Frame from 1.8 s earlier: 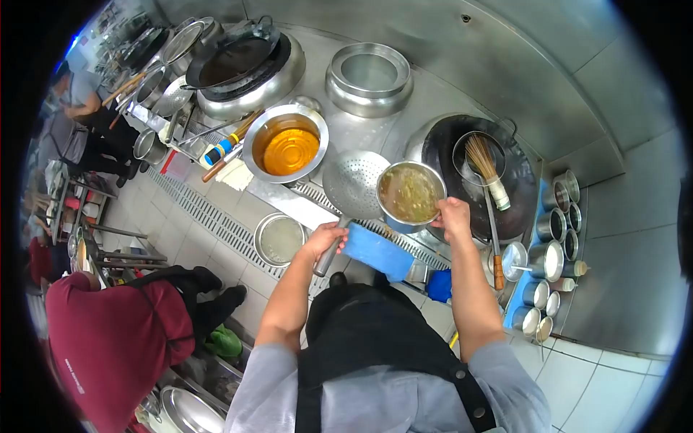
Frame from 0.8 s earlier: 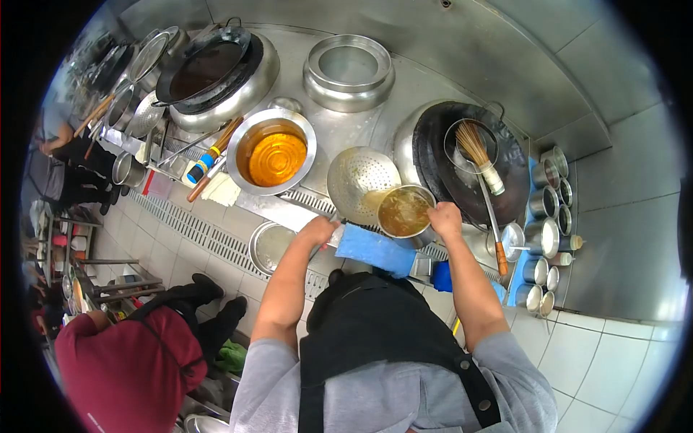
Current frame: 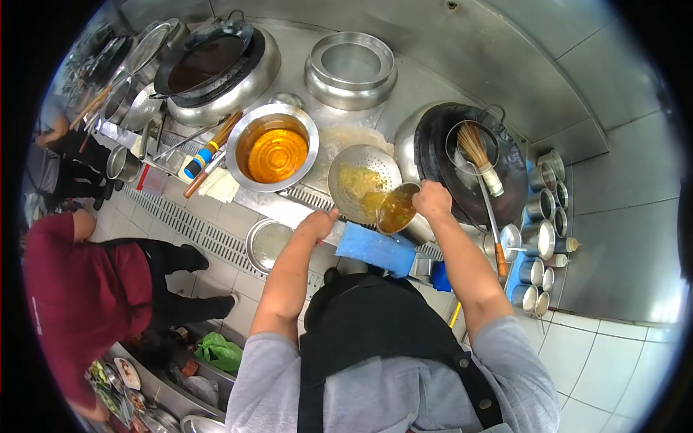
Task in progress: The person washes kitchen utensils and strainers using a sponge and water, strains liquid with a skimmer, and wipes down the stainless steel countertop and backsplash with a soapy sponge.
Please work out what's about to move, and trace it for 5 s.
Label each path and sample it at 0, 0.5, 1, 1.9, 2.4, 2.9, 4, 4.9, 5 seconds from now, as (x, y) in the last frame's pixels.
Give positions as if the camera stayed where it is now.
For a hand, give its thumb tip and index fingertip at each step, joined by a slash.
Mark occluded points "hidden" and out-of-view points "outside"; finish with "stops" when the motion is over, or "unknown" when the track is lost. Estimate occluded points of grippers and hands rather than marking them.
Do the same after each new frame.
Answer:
perforated steel skimmer: (363, 184) (361, 183) (355, 185) (371, 176) (387, 182) (482, 262) outside outside outside
small steel pot: (405, 212) (404, 211) (404, 198) (373, 118) (357, 121) stops
left hand: (336, 209)/(326, 229) (336, 211)/(325, 230) (336, 210)/(325, 235) (364, 221)/(356, 227) (373, 237)/(369, 242) (402, 292)/(397, 294) (452, 382)/(452, 375) (459, 388)/(457, 382) (458, 387)/(456, 380)
right hand: (422, 194)/(425, 191) (408, 181)/(408, 177) (390, 171)/(390, 165) (398, 123)/(407, 116) (376, 270)/(375, 259) (438, 346)/(438, 336) outside outside outside

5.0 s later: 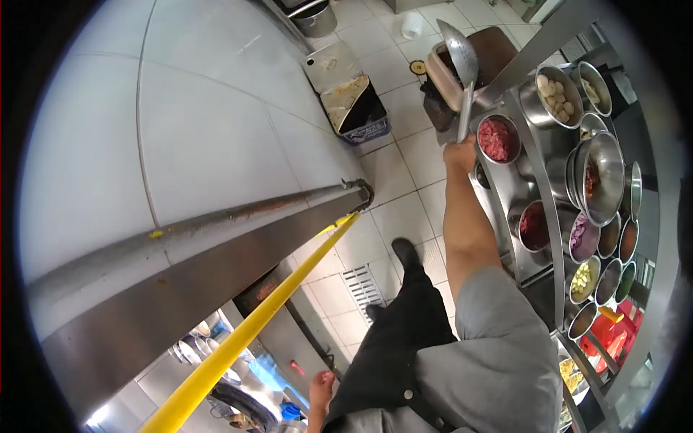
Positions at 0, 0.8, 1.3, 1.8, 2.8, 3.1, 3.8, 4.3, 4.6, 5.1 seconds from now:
perforated steel skimmer: (459, 54) (475, 65) (334, 364) outside outside outside outside outside outside outside
left hand: (331, 371)/(329, 370) (338, 376)/(335, 372) (340, 400)/(338, 395) outside outside outside outside outside stops
right hand: (452, 141)/(467, 135) (443, 149)/(449, 153) (424, 332)/(430, 337) outside outside outside/(233, 430) outside outside outside outside

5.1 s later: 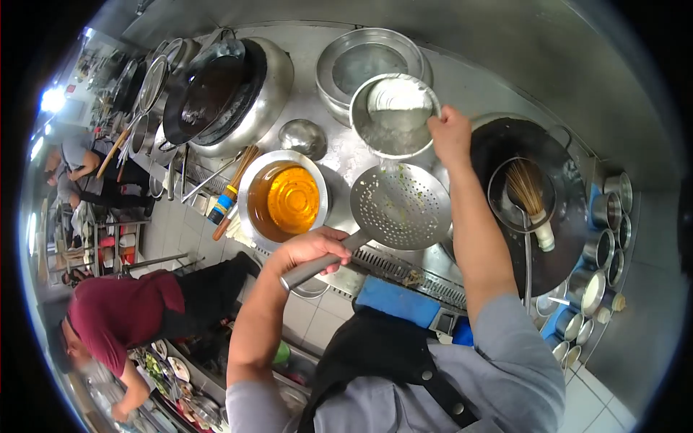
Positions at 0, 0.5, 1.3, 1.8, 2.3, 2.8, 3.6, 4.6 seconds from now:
perforated steel skimmer: (400, 206) (403, 207) (374, 180) (379, 174) (385, 219) (369, 219) stops
small steel pot: (394, 116) (396, 137) (421, 121) (478, 144) (398, 224) (395, 226) (426, 240) (431, 233)
light blue sponge: (549, 296) (549, 296) (549, 296) (549, 296) (549, 296) (556, 297) (570, 298) hidden
left hand: (348, 255)/(357, 249) (362, 263)/(364, 254) (361, 261)/(348, 227) (365, 259)/(351, 224) (372, 286)/(376, 277) (368, 252)/(358, 248) (403, 265)/(395, 273) (406, 227)/(411, 205)
right hand: (432, 120)/(439, 125) (421, 149)/(423, 144) (446, 136)/(448, 135) (508, 165)/(512, 172) (429, 234)/(434, 238) (554, 323)/(555, 318) (572, 302)/(575, 291) (390, 255)/(403, 223)

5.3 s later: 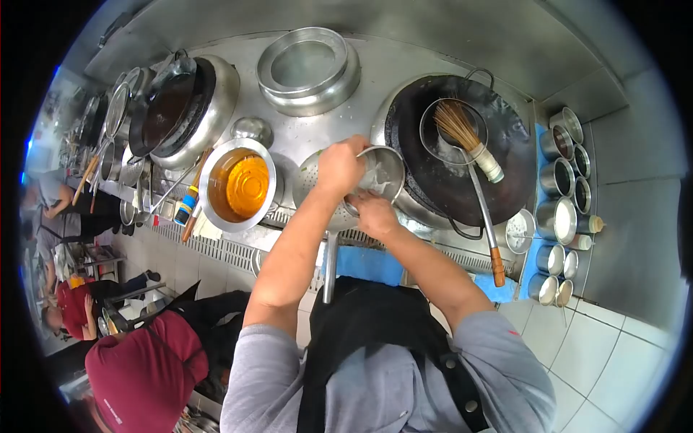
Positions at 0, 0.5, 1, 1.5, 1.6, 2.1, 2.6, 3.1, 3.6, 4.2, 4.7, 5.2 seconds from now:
perforated steel skimmer: (314, 191) (314, 191) (314, 191) (314, 191) (314, 191) (314, 191) (314, 191) (329, 193) (330, 187) stops
small steel pot: (376, 178) (375, 167) (368, 176) (370, 175) (374, 175) (346, 181) (335, 185) stops
light blue sponge: hidden hidden (353, 207) (391, 194) (399, 191) (447, 177) (512, 227) (511, 233) (499, 120) (372, 82) (410, 61) (415, 80)
left hand: (350, 158)/(360, 145) (350, 157)/(351, 148) (345, 161)/(343, 163) (346, 159)/(347, 155) (351, 161)/(359, 144) (317, 174)/(310, 183) (323, 228)/(311, 225) (325, 270)/(311, 255) (289, 247)/(286, 241) (295, 217)/(294, 213) stops
right hand: (359, 213)/(349, 197) (365, 207)/(360, 195) (357, 217)/(345, 203) (373, 176)/(371, 174) (367, 194)/(362, 187) (467, 192)/(463, 175) (513, 230)/(519, 225) (515, 229)/(518, 222) (505, 132)/(510, 128) (367, 86)/(369, 84) (404, 52)/(400, 48) (408, 75)/(407, 71)

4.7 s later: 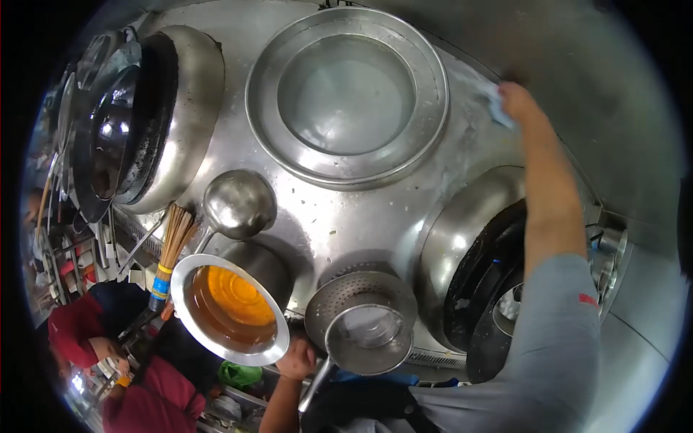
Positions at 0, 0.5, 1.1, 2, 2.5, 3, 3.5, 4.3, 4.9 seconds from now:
light blue sponge: (499, 106) (501, 149) (521, 166) (428, 296) (415, 344) (434, 358) (442, 355) (483, 356) (527, 345)
left hand: (308, 347)/(306, 342) (309, 347)/(307, 340) (304, 347)/(304, 343) (304, 350)/(303, 349) (308, 354)/(305, 351) (311, 351)/(307, 346) (346, 355)/(336, 348) (412, 416)/(410, 411) (455, 395)/(452, 389)
right hand: (504, 101)/(498, 89) (505, 155)/(503, 140) (507, 161)/(500, 153) (418, 318)/(418, 309) (412, 354)/(413, 346) (438, 362)/(439, 359) (444, 355)/(445, 354) (485, 360)/(487, 354) (523, 349)/(531, 343)

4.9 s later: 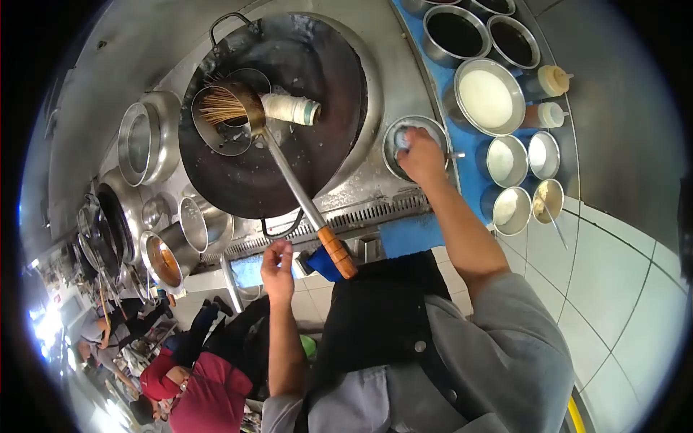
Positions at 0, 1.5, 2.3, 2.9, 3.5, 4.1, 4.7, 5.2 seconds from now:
light blue sponge: (403, 140) (248, 21) outside (392, 53) (292, 2) outside (368, 30) (229, 31)
left hand: (288, 248)/(285, 243) (265, 233)/(261, 227) (264, 229)/(259, 226) (265, 233)/(259, 227) (267, 235)/(261, 227) (263, 227)/(261, 226) (268, 236)/(261, 229) (270, 237)/(262, 229)
right hand: (403, 149)/(408, 133) (253, 16)/(244, 18) outside (394, 49)/(386, 50) (294, 3)/outside outside (375, 31)/(367, 26) (234, 22)/(226, 27)

